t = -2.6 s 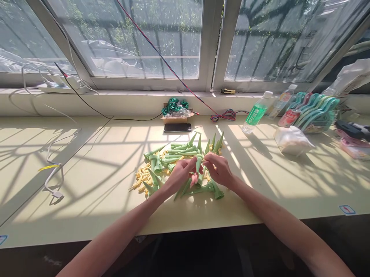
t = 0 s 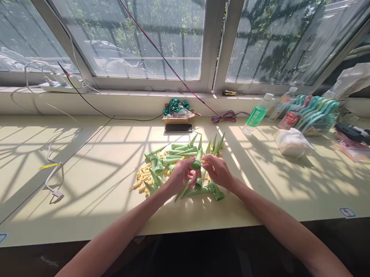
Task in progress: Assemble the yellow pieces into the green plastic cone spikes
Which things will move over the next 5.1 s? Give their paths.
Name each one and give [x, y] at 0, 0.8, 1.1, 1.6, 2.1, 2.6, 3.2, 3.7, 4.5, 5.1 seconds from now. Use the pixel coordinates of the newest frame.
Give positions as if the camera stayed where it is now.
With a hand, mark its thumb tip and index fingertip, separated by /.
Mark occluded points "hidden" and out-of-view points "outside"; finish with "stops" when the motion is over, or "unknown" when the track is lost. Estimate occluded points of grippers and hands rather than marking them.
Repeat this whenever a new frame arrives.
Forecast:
green plastic cone spike: [198, 161] [200, 162] [200, 158] [200, 159] [201, 159] [203, 151] [204, 152] [203, 155] stops
left hand: [197, 158]/[198, 173] [200, 162]/[199, 173] [204, 167]/[203, 170] [204, 170]/[205, 165] [202, 167]/[205, 160] [200, 162]/[202, 154] [203, 164]/[204, 156] [193, 153]/[201, 164] [201, 161]/[210, 165] [202, 164]/[207, 162]
right hand: [203, 165]/[203, 166] [207, 162]/[209, 168] [207, 162]/[212, 169] [207, 161]/[215, 171] [208, 160]/[215, 170] [205, 163]/[214, 170] [206, 164]/[212, 173] [207, 156]/[206, 156] [205, 160]/[206, 154] [205, 159]/[208, 155]

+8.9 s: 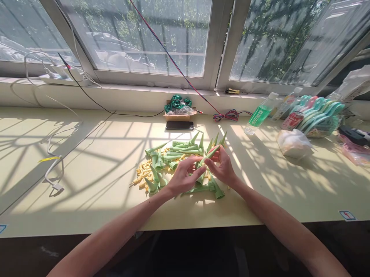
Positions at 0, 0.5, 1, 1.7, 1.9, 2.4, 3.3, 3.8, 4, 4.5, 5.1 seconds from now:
green plastic cone spike: [208, 156] [208, 156] [206, 157] [207, 157] [206, 157] [197, 149] [201, 155] [203, 154] [202, 154] [200, 150] [182, 141]
left hand: [207, 167]/[209, 161] [208, 166]/[209, 162] [208, 166]/[208, 164] [209, 172]/[208, 159] [207, 170]/[207, 159] [201, 161]/[197, 152] [204, 166]/[203, 159] [206, 166]/[205, 157] [205, 166]/[205, 157] [203, 162]/[201, 154] [191, 150]/[187, 147]
right hand: [204, 160]/[210, 156] [204, 160]/[210, 157] [208, 155]/[209, 157] [211, 152]/[211, 155] [211, 152]/[211, 155] [207, 155]/[208, 156] [204, 159]/[208, 158] [202, 161]/[208, 155] [202, 161]/[207, 154] [203, 159]/[207, 155] [204, 157]/[202, 157]

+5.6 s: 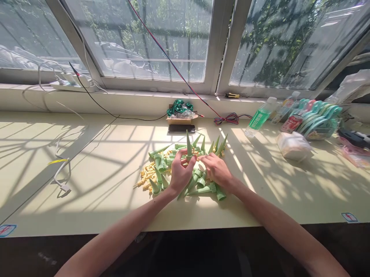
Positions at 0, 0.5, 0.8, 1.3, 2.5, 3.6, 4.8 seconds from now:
green plastic cone spike: [189, 147] [193, 149] [194, 149] [197, 151] stops
left hand: [197, 156]/[194, 153] [200, 159]/[197, 154] [201, 160]/[198, 154] [202, 162]/[200, 156] stops
right hand: [207, 164]/[197, 161] [203, 164]/[197, 163] [206, 163]/[198, 163] [205, 163]/[202, 166] [209, 158]/[202, 153] [212, 158]/[208, 156] [207, 160]/[204, 155]

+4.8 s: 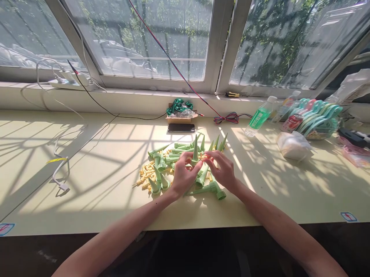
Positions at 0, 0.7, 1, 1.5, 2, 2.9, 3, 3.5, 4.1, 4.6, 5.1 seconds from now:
right hand: [206, 160]/[204, 155] [206, 160]/[203, 159] [206, 160]/[205, 162] [205, 161]/[204, 158] [204, 160]/[205, 160] [203, 162]/[204, 159] [204, 162]/[203, 160] [203, 162]/[203, 159] [203, 162]/[203, 160] [203, 162]/[203, 159] [205, 159]/[210, 169]

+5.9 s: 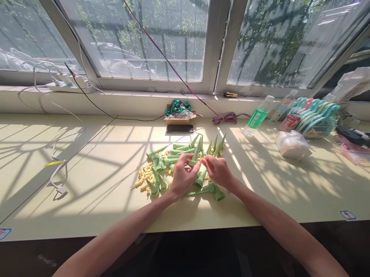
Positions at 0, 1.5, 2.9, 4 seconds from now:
green plastic cone spike: [196, 153] [192, 153] [195, 154] [203, 164]
left hand: [201, 162]/[197, 158] [200, 160]/[200, 159] [202, 163]/[200, 162] [207, 169]/[209, 170]
right hand: [203, 161]/[208, 169] [203, 162]/[202, 161] [203, 162]/[204, 167] [209, 156]/[209, 161]

